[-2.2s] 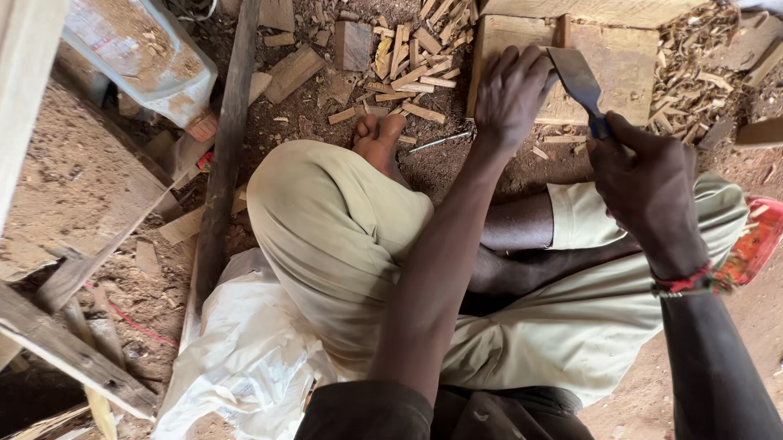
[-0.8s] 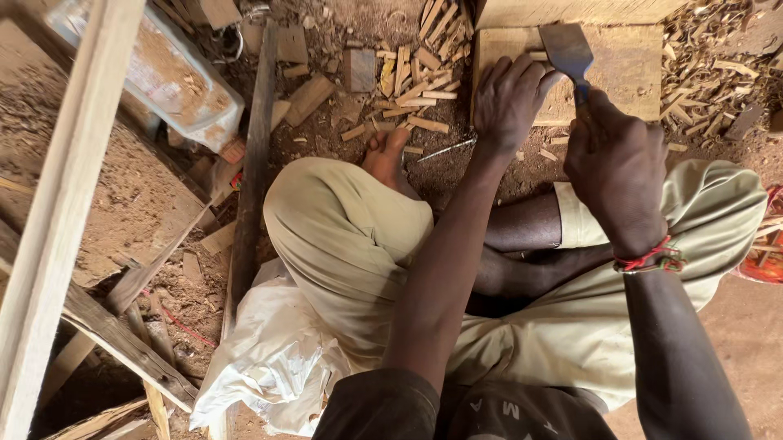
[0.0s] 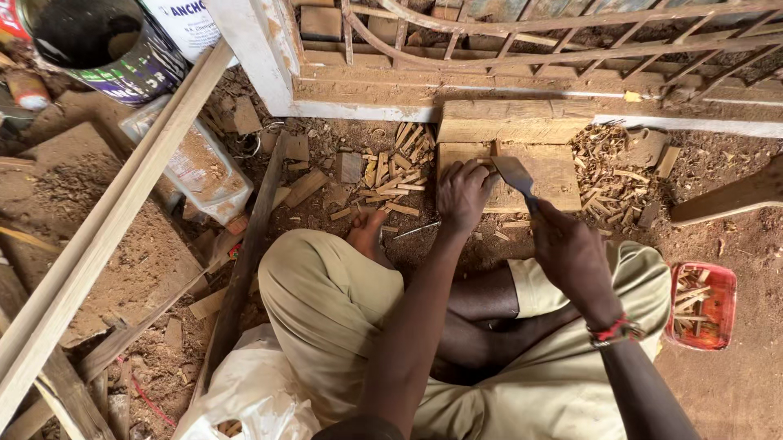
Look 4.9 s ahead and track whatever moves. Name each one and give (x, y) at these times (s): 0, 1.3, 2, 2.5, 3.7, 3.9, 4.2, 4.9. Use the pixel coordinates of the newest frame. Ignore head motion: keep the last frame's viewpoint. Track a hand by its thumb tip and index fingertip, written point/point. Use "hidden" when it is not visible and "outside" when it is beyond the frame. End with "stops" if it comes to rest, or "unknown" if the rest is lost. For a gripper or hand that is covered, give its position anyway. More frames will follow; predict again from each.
wide chisel with blue neck and wooden handle: (527, 194) (525, 200) (526, 200) (519, 185) (510, 186) (503, 191) (488, 201) (500, 194)
small reddish-brown wooden strip: (494, 149) (494, 149) (491, 155) (481, 147) (479, 141) (477, 142) (476, 143) (472, 146)
left hand: (497, 176)/(486, 174) (495, 172)/(482, 177) (498, 173)/(489, 171) (499, 186)/(485, 184) (480, 173)/(468, 171) (476, 174)/(468, 172) (478, 168)/(466, 167) (479, 174)/(463, 174)
right hand: (536, 221)/(533, 203) (532, 223)/(528, 204) (532, 216)/(528, 196) (526, 226)/(526, 203) (512, 211)/(513, 208) (501, 217)/(506, 208) (489, 225)/(496, 201) (496, 222)/(501, 205)

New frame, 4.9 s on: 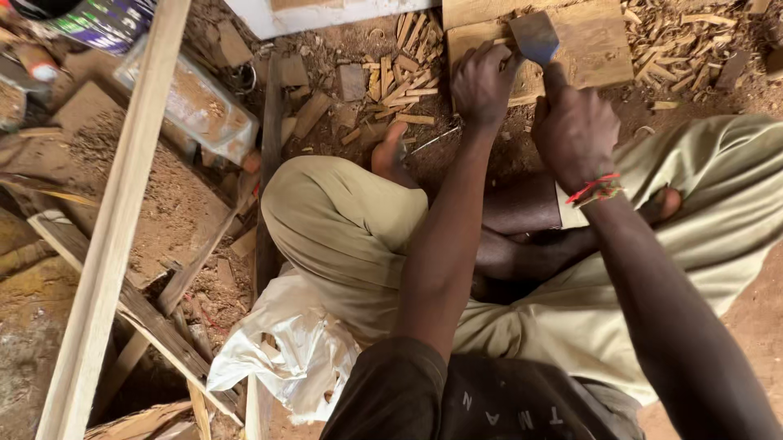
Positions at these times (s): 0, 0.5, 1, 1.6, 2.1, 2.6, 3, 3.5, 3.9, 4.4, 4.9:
wide chisel with blue neck and wooden handle: (547, 65) (585, 73) (559, 50) (541, 42) (560, 100) (578, 154) (591, 193) (579, 190) (569, 168) (578, 174) (579, 170)
small reddish-brown wooden strip: (514, 17) (520, 34) (518, 20) (510, 19) (517, 61) (524, 102) (529, 134) (540, 126) (538, 115) (551, 113) (547, 114)
left hand: (524, 52)/(504, 57) (528, 46)/(511, 48) (520, 36)/(505, 47) (504, 46)/(503, 39) unknown
right hand: (543, 101)/(549, 80) (589, 87)/(604, 64) (568, 78)/(563, 65) (539, 79)/(544, 53) unknown

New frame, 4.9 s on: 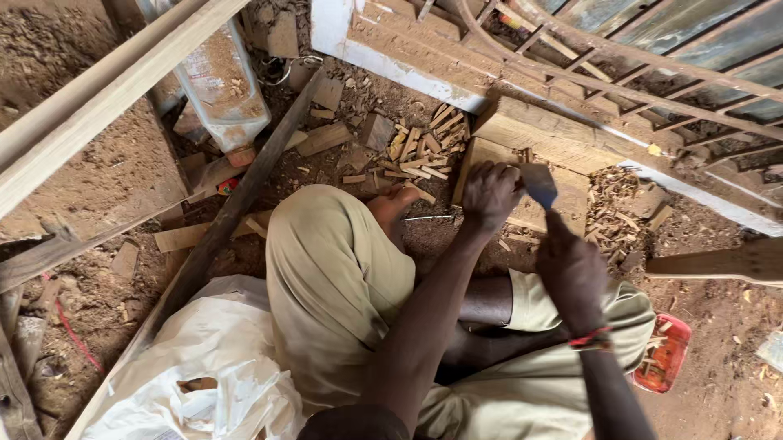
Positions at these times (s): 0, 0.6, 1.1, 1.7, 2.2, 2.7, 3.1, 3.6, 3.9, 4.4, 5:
wide chisel with blue neck and wooden handle: (548, 210) (552, 218) (556, 223) (561, 229) (543, 247) (539, 211) (514, 237) (526, 217) (515, 239) (531, 240) (532, 227)
small reddish-brown wooden strip: (526, 158) (532, 167) (533, 158) (531, 161) (526, 172) (514, 175) (504, 177) (508, 176) (510, 175) (514, 173) (524, 171)
left hand: (525, 188)/(512, 171) (527, 195)/(514, 176) (517, 197)/(520, 182) (516, 192)/(516, 186) (506, 192)/(508, 188) (498, 184)/(502, 186) (490, 187)/(492, 188) (489, 201)/(492, 196) (489, 203)/(487, 201) (502, 189)/(505, 186) (519, 188)/(518, 188)
right hand: (547, 236)/(545, 212) (540, 246)/(559, 220) (546, 263)/(568, 238) (549, 261)/(563, 231) (523, 269)/(540, 259) (505, 252)/(531, 239) (501, 261)/(520, 271) (506, 259)/(515, 255) (505, 261)/(522, 257) (511, 269)/(533, 238) (521, 251)/(536, 219)

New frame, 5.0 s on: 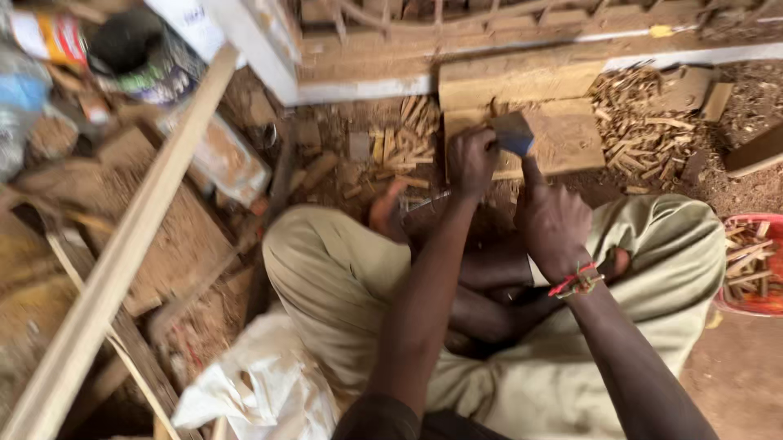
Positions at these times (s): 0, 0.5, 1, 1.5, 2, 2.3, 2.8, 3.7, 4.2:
left hand: (502, 126)/(502, 127) (495, 132)/(492, 137) (505, 132)/(494, 133) (496, 132)/(491, 126) (502, 135)/(497, 140) (499, 140)/(493, 140) (502, 140)/(496, 140) (494, 139)/(492, 139) (494, 126)/(490, 134)
right hand: (525, 182)/(527, 146) (516, 168)/(529, 145) (529, 189)/(540, 163) (532, 184)/(539, 158) (528, 176)/(527, 167) (515, 187)/(521, 151) (513, 182)/(522, 142) (515, 183)/(527, 168) (526, 184)/(531, 174)

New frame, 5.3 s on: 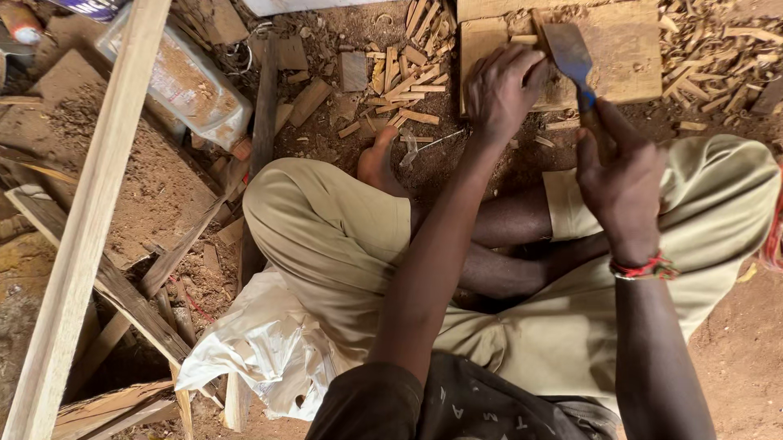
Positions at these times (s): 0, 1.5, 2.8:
wide chisel with blue neck and wooden handle: (585, 93) (528, 55) hidden
left hand: (539, 55)/(534, 51) (527, 57)/(518, 55) unknown
right hand: (584, 126)/(593, 95) (530, 88)/(534, 75) (525, 101)/(532, 101)

